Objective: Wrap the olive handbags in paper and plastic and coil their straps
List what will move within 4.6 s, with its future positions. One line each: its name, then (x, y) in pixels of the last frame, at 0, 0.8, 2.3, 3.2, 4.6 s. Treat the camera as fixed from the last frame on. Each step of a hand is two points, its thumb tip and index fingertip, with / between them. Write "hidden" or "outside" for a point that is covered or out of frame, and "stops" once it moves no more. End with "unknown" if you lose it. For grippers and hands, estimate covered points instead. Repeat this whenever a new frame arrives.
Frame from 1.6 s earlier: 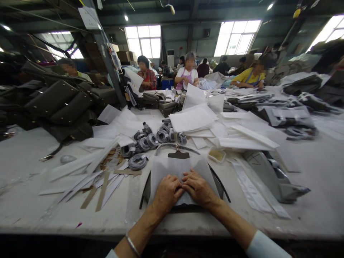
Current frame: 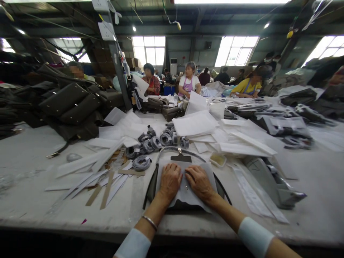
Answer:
thin white wrapping sheet: (183, 184) (186, 187) (186, 188) (185, 192) (184, 192)
left hand: (181, 174)/(181, 172) (175, 166)/(174, 169) (175, 166)/(173, 166) (178, 175)/(182, 177) (184, 223)/(191, 197)
right hand: (187, 173)/(184, 171) (189, 164)/(192, 171) (187, 167)/(190, 167) (185, 175)/(191, 177) (184, 180)/(191, 177)

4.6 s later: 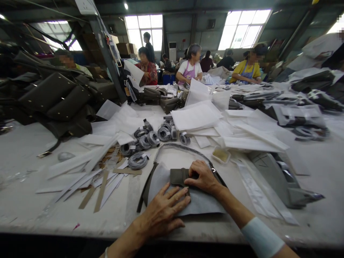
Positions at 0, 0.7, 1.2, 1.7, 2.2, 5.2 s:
olive handbag: (182, 191) (181, 193) (182, 190) (184, 189) (184, 190) (193, 173)
thin white wrapping sheet: (183, 193) (182, 194) (182, 191) (182, 190) (183, 190) (196, 173)
left hand: (183, 228)/(191, 200) (190, 231)/(191, 198) (186, 214)/(190, 197) (185, 207)/(189, 199) (183, 205)/(188, 201) unknown
right hand: (184, 180)/(191, 176) (187, 189)/(186, 187) (186, 197)/(184, 192) (188, 195)/(183, 193) (185, 192)/(187, 199) (184, 187)/(188, 166)

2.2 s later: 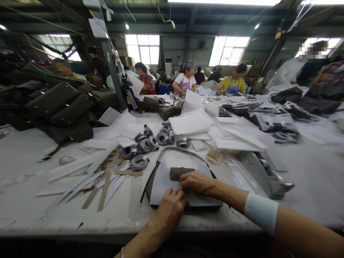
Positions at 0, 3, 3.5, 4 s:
olive handbag: (183, 186) (191, 171) (191, 174) (179, 173)
thin white wrapping sheet: (182, 187) (193, 171) (194, 174) (176, 175)
right hand: (184, 187)/(186, 194) (183, 183)/(186, 165) (188, 187)/(185, 172) (188, 197)/(188, 172)

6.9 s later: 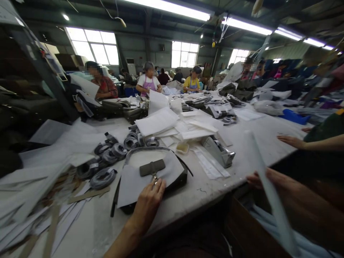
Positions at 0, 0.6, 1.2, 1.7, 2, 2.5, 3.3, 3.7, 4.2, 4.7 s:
white foam roll: (269, 190) (149, 195) (145, 202) (142, 205) stops
left hand: (154, 191)/(165, 182) (156, 186)/(165, 180) (157, 194)/(165, 182) (159, 195)/(166, 184) (165, 188)/(167, 184) (166, 191)/(170, 180) (169, 188)/(170, 178) (168, 185)/(170, 178) (164, 200)/(166, 186) (163, 195)/(168, 185)
right hand: (260, 175)/(254, 177) (159, 189)/(158, 194) (158, 203)/(161, 209) (178, 182)/(168, 175) (178, 181)/(168, 176) (180, 183)/(171, 178) (175, 193)/(170, 177) (175, 189)/(170, 176) (176, 192)/(166, 184) (192, 144)/(186, 140)

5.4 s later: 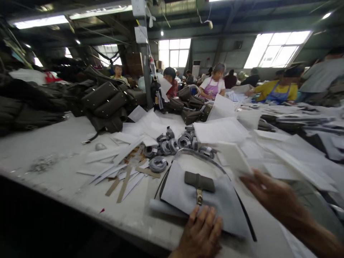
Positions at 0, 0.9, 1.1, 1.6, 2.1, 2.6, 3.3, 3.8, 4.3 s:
thin white wrapping sheet: (199, 201) (194, 197) (194, 199) (197, 198) (195, 197) (194, 196) (195, 197) (193, 196) (193, 194)
folded white foam pad: (251, 182) (202, 198) (202, 199) (202, 199) (202, 201) (202, 200) (203, 200) (199, 199) (200, 199)
left hand: (222, 241)/(220, 220) (213, 247)/(221, 234) (206, 246)/(217, 242) (203, 229)/(209, 230) (191, 209)/(199, 201) (198, 217)/(212, 207) (211, 223)/(222, 214) (214, 228)/(219, 216) (209, 221)/(217, 211)

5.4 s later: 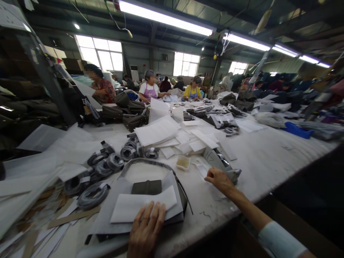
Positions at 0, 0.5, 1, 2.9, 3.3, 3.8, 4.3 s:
olive handbag: (144, 204) (143, 204) (142, 205) (136, 202) (139, 202) (140, 199) (146, 198)
thin white wrapping sheet: (139, 206) (138, 206) (137, 205) (127, 201) (128, 201) (132, 198) (141, 196)
folded white foam pad: (144, 206) (142, 207) (140, 208) (129, 201) (131, 200) (136, 198) (143, 200)
long white paper strip: (207, 174) (210, 179) (199, 209) hidden (160, 219) (165, 221) (169, 217)
right hand: (207, 177)/(207, 178) (214, 180)/(212, 180) outside unknown

